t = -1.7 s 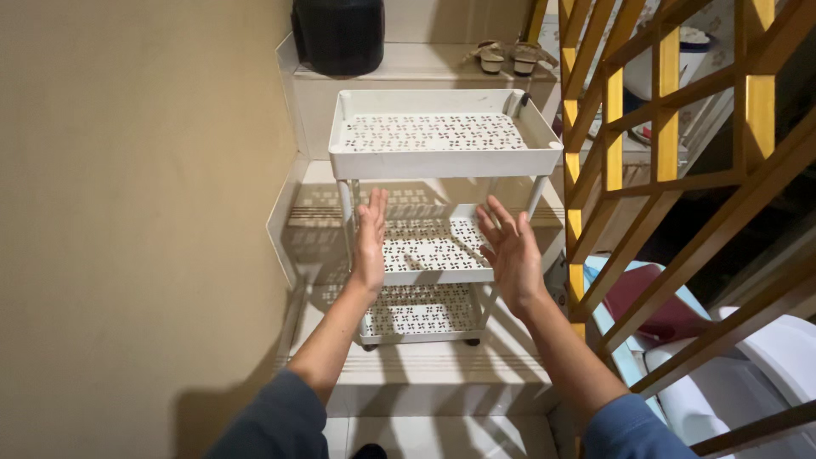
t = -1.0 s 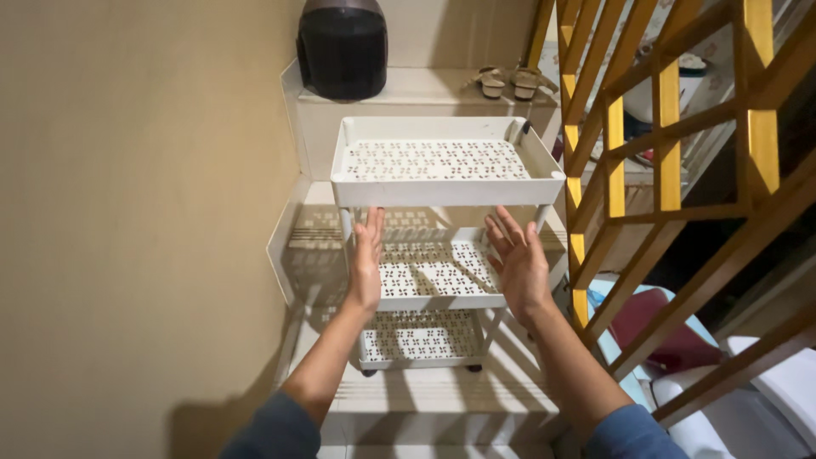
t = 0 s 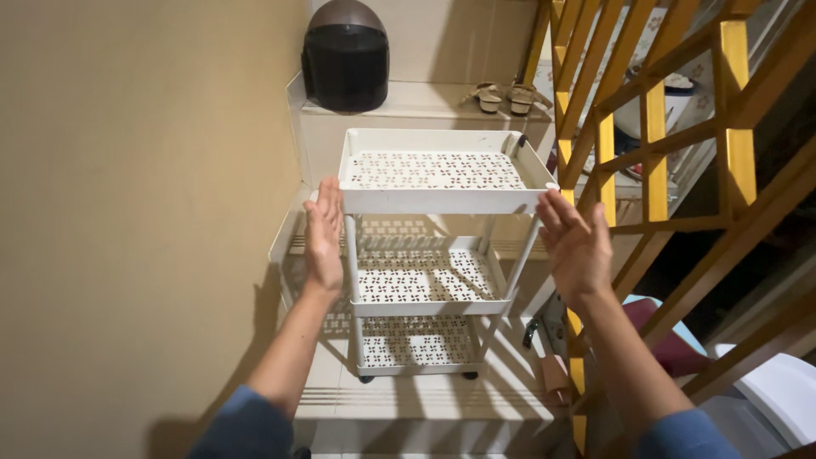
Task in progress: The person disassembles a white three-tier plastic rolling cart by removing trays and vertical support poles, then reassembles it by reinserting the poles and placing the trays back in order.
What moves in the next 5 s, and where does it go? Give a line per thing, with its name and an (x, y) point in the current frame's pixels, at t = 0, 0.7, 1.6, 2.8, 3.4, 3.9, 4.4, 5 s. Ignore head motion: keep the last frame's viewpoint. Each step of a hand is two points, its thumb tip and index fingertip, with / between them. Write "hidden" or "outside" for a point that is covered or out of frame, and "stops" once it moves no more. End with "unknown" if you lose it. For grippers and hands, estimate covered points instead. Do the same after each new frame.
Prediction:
white perforated plastic tray with black clip: (440, 171) (440, 171) (440, 171) (470, 196) (456, 211) (440, 184) (448, 182) (446, 182)
white plastic rolling cart: (425, 278) (425, 278) (425, 278) (443, 307) (431, 318) (422, 292) stops
left hand: (305, 203)/(327, 177) (339, 219)/(357, 197) (345, 208)/(332, 185) (348, 190)/(335, 179) (377, 193)/(333, 183) (380, 195)/(343, 179) (358, 193)/(353, 173) (342, 188)/(349, 185)
right hand: (599, 205)/(549, 193) (576, 211)/(528, 197) (596, 195)/(557, 183) (578, 268)/(565, 255) (493, 308)/(546, 269) (537, 248)/(531, 232) (547, 235)/(549, 217) (565, 205)/(551, 203)

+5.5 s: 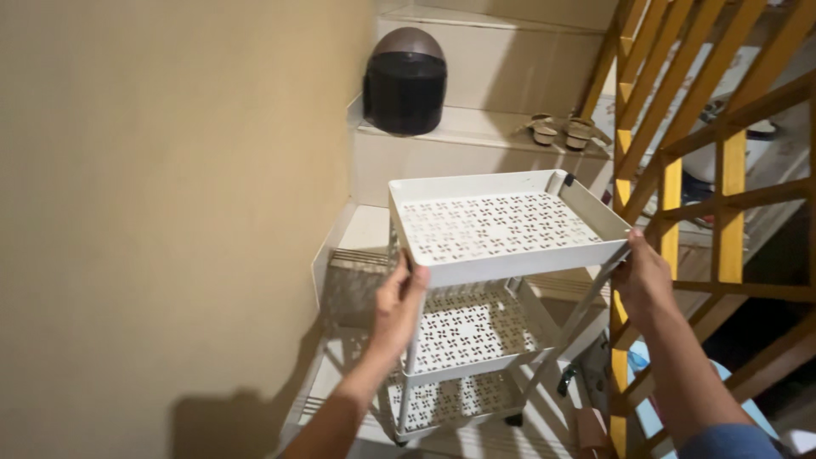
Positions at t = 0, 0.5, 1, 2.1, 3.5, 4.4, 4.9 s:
white perforated plastic tray with black clip: (500, 226) (497, 226) (507, 222) (505, 217) (522, 135) (527, 127) (504, 179)
white plastic rolling cart: (469, 334) (465, 332) (477, 325) (473, 317) (487, 285) (490, 291) (472, 309)
left hand: (425, 266)/(428, 250) (437, 278)/(418, 255) (399, 230)/(404, 232) (395, 220)/(406, 227) (416, 280)/(414, 284) (419, 277)/(421, 290) (409, 313)/(406, 306)
right hand: (637, 234)/(614, 237) (630, 225)/(609, 231) (637, 250)/(622, 250) (632, 253)/(615, 250) (577, 311)/(567, 315) (585, 305)/(573, 310) (559, 334)/(562, 327)

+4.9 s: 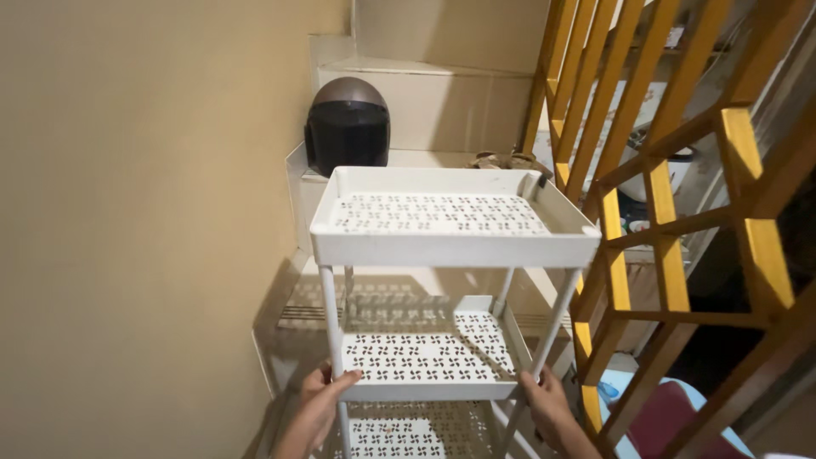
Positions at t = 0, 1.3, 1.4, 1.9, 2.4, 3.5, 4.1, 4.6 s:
white perforated plastic tray with black clip: (446, 215) (449, 263) (449, 263) (436, 261) (436, 261) (442, 255) stops
white plastic rolling cart: (428, 357) (425, 370) (424, 370) (410, 373) stops
left hand: (357, 372)/(355, 363) (360, 392)/(357, 382) (361, 392)/(355, 386) (328, 313)/(318, 296) (329, 304)/(326, 290) (343, 304)/(348, 303) (345, 311)/(350, 309) (344, 312)/(349, 309)
right hand: (523, 372)/(526, 364) (501, 389)/(516, 362) (500, 388)/(515, 363) (541, 317)/(580, 287) (354, 332)/(343, 274) (340, 305)/(335, 259) (371, 300)/(367, 252) (370, 299)/(366, 258)

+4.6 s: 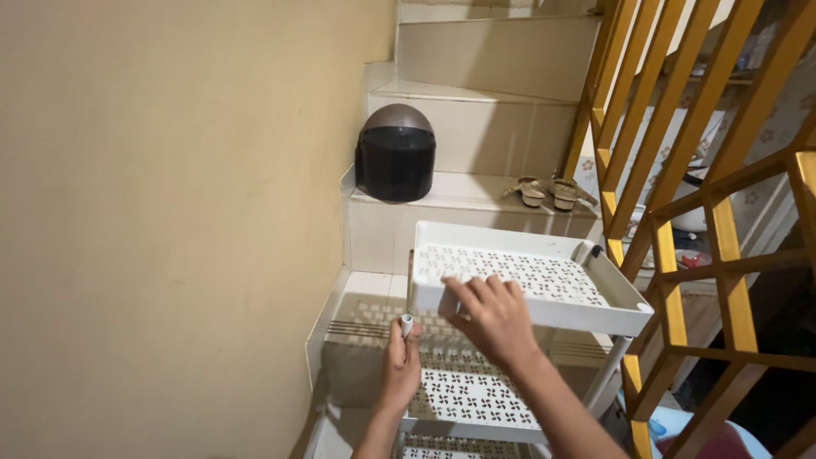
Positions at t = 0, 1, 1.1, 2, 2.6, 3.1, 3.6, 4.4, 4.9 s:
white perforated plastic tray with black clip: (520, 277) (522, 282) (522, 282) (510, 284) (514, 284) (522, 287) (532, 289) (535, 288) (520, 281)
white plastic rolling cart: (474, 391) (482, 382) (482, 382) (482, 382) (482, 382) (482, 382) (516, 394) (525, 380) (478, 376)
left hand: (415, 327)/(418, 324) (393, 323)/(407, 317) (385, 311)/(389, 302) (408, 257)/(420, 264) (410, 276)/(413, 267) (553, 283)/(545, 272) (626, 326)/(611, 317) (619, 334)/(592, 327) (645, 343)/(625, 331)
right hand: (447, 316)/(447, 277) (444, 303)/(455, 266) (456, 260)/(462, 234) (437, 231)/(436, 230) (445, 235)/(441, 229) (672, 333)/(664, 322) (632, 338)/(620, 338) (576, 301)/(576, 284) (587, 264)/(584, 260)

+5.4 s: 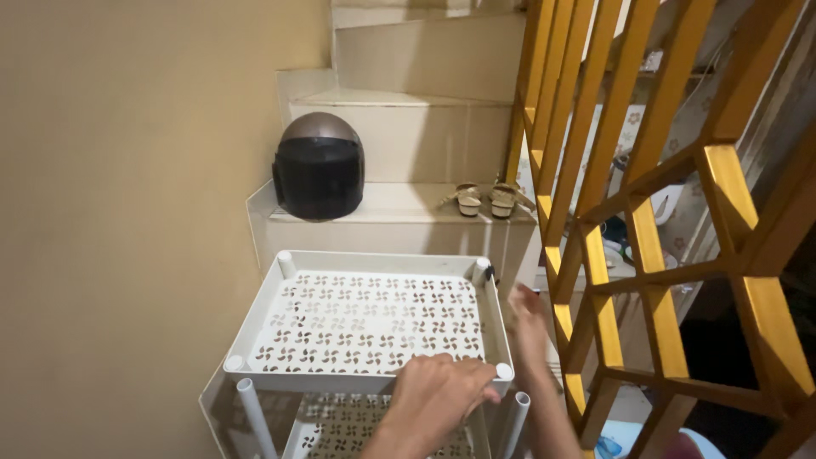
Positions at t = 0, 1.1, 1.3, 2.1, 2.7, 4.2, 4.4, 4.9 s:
white perforated plastic tray with black clip: (374, 321) (393, 275) (400, 269) (417, 302) (365, 287) (360, 244) (355, 250) (332, 292)
left hand: (498, 400)/(479, 389) (260, 262)/(291, 271) (265, 253)/(297, 258) (254, 281)/(295, 287) (213, 282)/(249, 284) (264, 247)/(279, 247) (269, 259)/(281, 257) (248, 298)/(255, 301)
right hand: (526, 290)/(528, 295) (523, 285)/(514, 288) (537, 272)/(528, 280) (580, 306)/(570, 309) (508, 281)/(509, 287) (472, 236)/(462, 245) (463, 244)/(452, 248) (431, 306)/(428, 308)

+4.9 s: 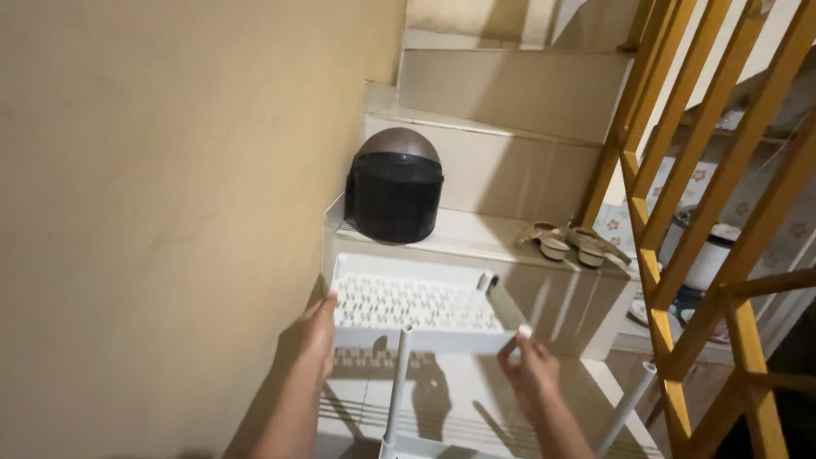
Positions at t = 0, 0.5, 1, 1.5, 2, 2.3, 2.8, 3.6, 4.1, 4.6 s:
white perforated plastic tray with black clip: (421, 303) (391, 356) (391, 371) (390, 367) (390, 353) (387, 352) (397, 350) stops
left hand: (331, 299)/(331, 303) (317, 350)/(317, 351) (319, 370)/(324, 371) (354, 386)/(338, 361) (350, 378)/(313, 359) (349, 379)/(313, 367) (338, 424)/(344, 434) (319, 429)/(357, 415) (319, 358)/(357, 344) (331, 356)/(372, 346)
right hand: (524, 334)/(515, 336) (488, 375)/(484, 382) (484, 385)/(480, 391) (472, 391)/(472, 395) (454, 391)/(460, 391) (455, 389)/(459, 392) (474, 395)/(473, 380) outside/(560, 454) (479, 407)/(470, 374) (486, 396)/(482, 360)

